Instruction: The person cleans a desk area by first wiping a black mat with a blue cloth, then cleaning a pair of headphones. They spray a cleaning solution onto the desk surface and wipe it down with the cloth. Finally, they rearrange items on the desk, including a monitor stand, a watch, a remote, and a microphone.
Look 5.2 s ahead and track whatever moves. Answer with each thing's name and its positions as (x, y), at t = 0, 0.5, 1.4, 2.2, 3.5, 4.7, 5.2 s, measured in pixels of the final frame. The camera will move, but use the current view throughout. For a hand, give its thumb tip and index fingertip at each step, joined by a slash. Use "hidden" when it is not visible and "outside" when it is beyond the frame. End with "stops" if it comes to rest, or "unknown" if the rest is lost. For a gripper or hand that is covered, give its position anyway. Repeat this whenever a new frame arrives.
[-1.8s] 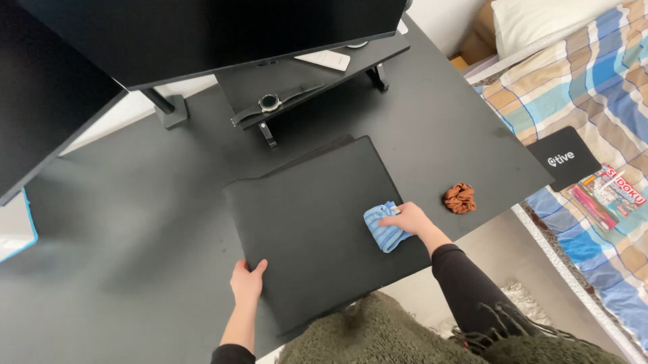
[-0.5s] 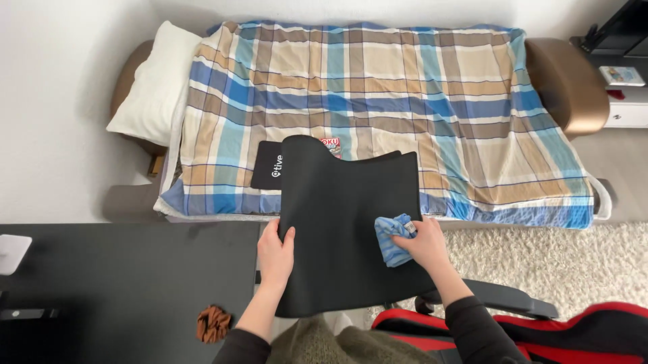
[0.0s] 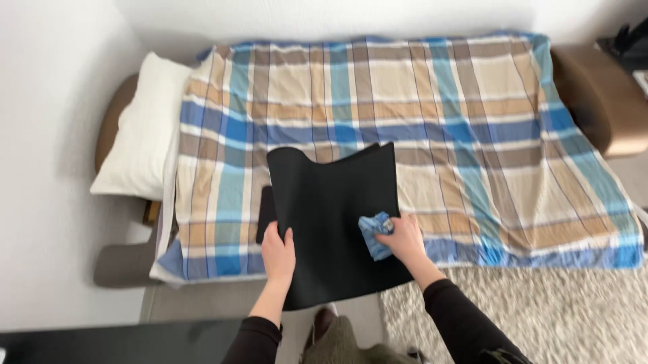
black folded desk mat: (334, 224) (307, 168) (227, 312) stops
blue striped cloth: (376, 235) (359, 182) (256, 255) outside outside outside outside
brown scrunchie: outside outside outside outside (248, 192) (259, 181) (259, 181)
left hand: (288, 229)/(278, 223) (284, 191)/(267, 179) (268, 275)/(245, 273) outside outside outside outside
right hand: (374, 237)/(388, 231) (359, 189)/(370, 178) (248, 259)/(244, 246) outside (207, 228)/(215, 215) (38, 358)/(35, 338) outside

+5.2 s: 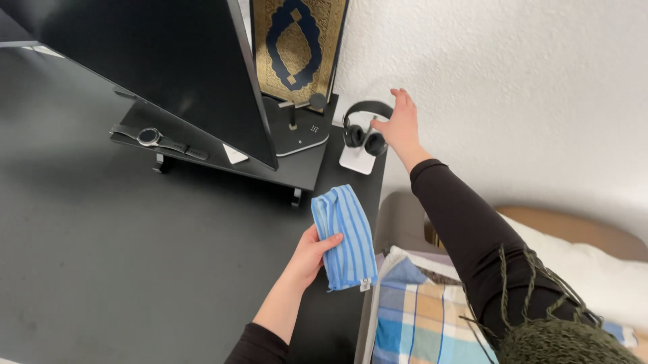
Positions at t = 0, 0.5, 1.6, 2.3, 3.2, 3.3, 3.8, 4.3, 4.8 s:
blue striped cloth: (344, 238) (323, 247) outside outside (280, 348) (290, 346) (236, 343) (260, 343) (353, 330)
black headphones: (368, 127) (367, 136) (236, 322) outside (234, 332) (237, 333) (234, 331) (230, 330) (249, 333)
white headphone stand: (358, 153) (359, 160) (244, 341) outside stops
left hand: (345, 233)/(341, 224) (320, 244)/(320, 231) outside/(153, 334) outside (239, 339)/(247, 297) (239, 340)/(246, 298) (237, 337)/(246, 307) (238, 338)/(246, 297) (240, 342)/(248, 297)
right hand: (374, 123)/(393, 93) (379, 131)/(376, 109) (248, 321)/(235, 295) outside/(237, 348) (281, 336)/(269, 326) (290, 332)/(280, 322) (239, 346)/(211, 333) (266, 343)/(260, 324) (341, 335)/(346, 343)

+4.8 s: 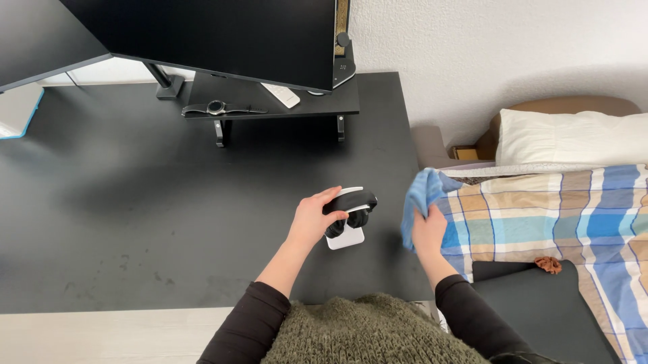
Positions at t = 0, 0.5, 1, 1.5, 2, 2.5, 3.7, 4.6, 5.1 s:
blue striped cloth: (423, 202) (360, 208) (378, 229) (363, 199) (332, 214) (336, 212) (351, 280) (379, 281) (379, 272)
black headphones: (350, 209) (333, 216) (348, 209) (356, 204) (364, 199) (360, 206) (346, 215) stops
left hand: (347, 216)/(339, 188) (341, 215)/(340, 189) (347, 215)/(339, 188) (346, 204)/(339, 190) (350, 208)/(343, 194) (347, 199)/(329, 193) (344, 263)/(353, 267) (333, 286)/(328, 261) outside
right hand: (415, 209)/(420, 216) (369, 212)/(352, 192) (389, 229)/(383, 217) (382, 211)/(376, 192) (350, 235)/(363, 183) (371, 218)/(363, 197) (351, 301)/(356, 262) (391, 295)/(393, 272) (391, 278)/(387, 259)

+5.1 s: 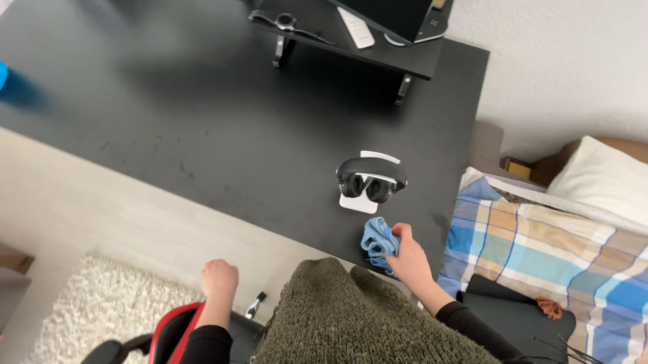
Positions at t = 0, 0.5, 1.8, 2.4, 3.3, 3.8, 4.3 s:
blue striped cloth: (380, 243) (374, 233) (359, 212) (346, 210) (376, 256) (366, 258) (375, 254)
black headphones: (371, 177) (371, 177) (371, 177) (372, 176) (371, 196) (356, 207) (299, 227)
left hand: (229, 272)/(218, 270) (323, 240)/(318, 236) (348, 208)/(336, 200) (363, 181)/(368, 138) (344, 183)/(351, 180) (335, 186)/(336, 189) (295, 189)/(304, 204)
right hand: (389, 253)/(393, 234) (394, 241)/(381, 221) (356, 241)/(353, 211) (361, 210)/(351, 203) (401, 262)/(383, 244) (393, 262)/(374, 245) (403, 257)/(383, 242)

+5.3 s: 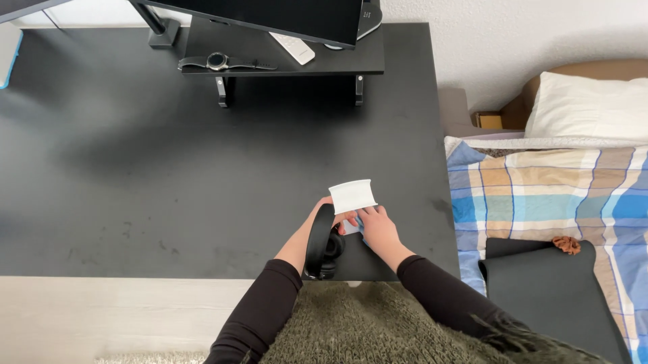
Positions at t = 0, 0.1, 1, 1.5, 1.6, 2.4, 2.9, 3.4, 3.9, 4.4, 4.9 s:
blue striped cloth: (361, 221) (363, 222) (349, 237) (424, 240) (424, 249) (417, 210) (427, 247) (429, 239) (490, 174) (446, 265) (451, 310)
black headphones: (323, 244) (323, 242) (339, 252) (337, 254) (328, 254) (380, 225) (421, 223) (424, 216) (413, 207) (387, 210) (393, 223)
white headphone stand: (351, 207) (350, 206) (342, 211) (349, 227) stops
left hand: (358, 212)/(354, 202) (359, 213)/(355, 206) (326, 219)/(330, 221) (324, 218)/(315, 210) (308, 219)/(309, 239) (331, 185)/(358, 207) (379, 169)/(397, 194) (383, 168)/(400, 191) (368, 163)/(391, 188) (357, 193)/(365, 203) (345, 195)/(358, 202)
right hand: (371, 229)/(362, 215) (380, 236)/(365, 219) (355, 235)/(349, 235) (446, 247)/(425, 226) (436, 257)/(421, 233) (434, 215)/(420, 207) (442, 297)/(435, 254) (446, 290)/(436, 242) (510, 179)/(505, 168) (468, 288)/(448, 273) (453, 302)/(459, 303)

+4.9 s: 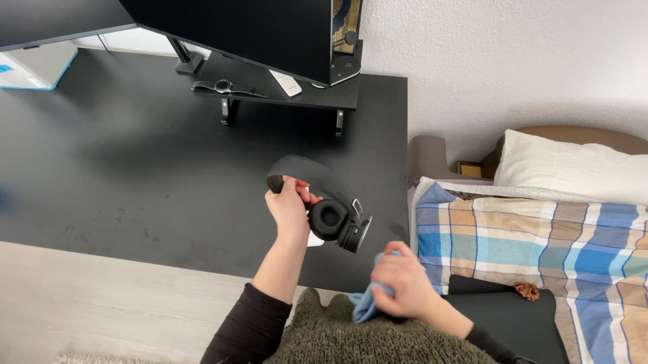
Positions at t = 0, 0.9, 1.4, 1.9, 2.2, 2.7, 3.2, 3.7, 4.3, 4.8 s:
blue striped cloth: (373, 293) (358, 221) (338, 211) (345, 216) (386, 231) (396, 243) (375, 236) (357, 213) (193, 211) outside
black headphones: (324, 204) (326, 211) (305, 209) (304, 211) (304, 211) (307, 208) (281, 197) (277, 191) stops
white headphone stand: (314, 238) (314, 238) (314, 238) (314, 238) (314, 238) (316, 220) (287, 218) (293, 216) stops
left hand: (296, 185)/(304, 190) (327, 243)/(321, 242) (314, 241)/(309, 248) (314, 242)/(288, 231) (311, 220)/(275, 203) (315, 213)/(293, 189) (284, 200)/(270, 174) (286, 192)/(265, 168) (197, 205)/(193, 186) outside/(1, 210)
right hand: (374, 284)/(381, 290) (343, 197)/(352, 199) (315, 192)/(311, 195) (317, 203)/(320, 183) (379, 190)/(374, 202) (397, 224)/(394, 218) (377, 217)/(379, 207) (357, 192)/(356, 183) (191, 189)/(199, 161) (23, 204)/(32, 184)

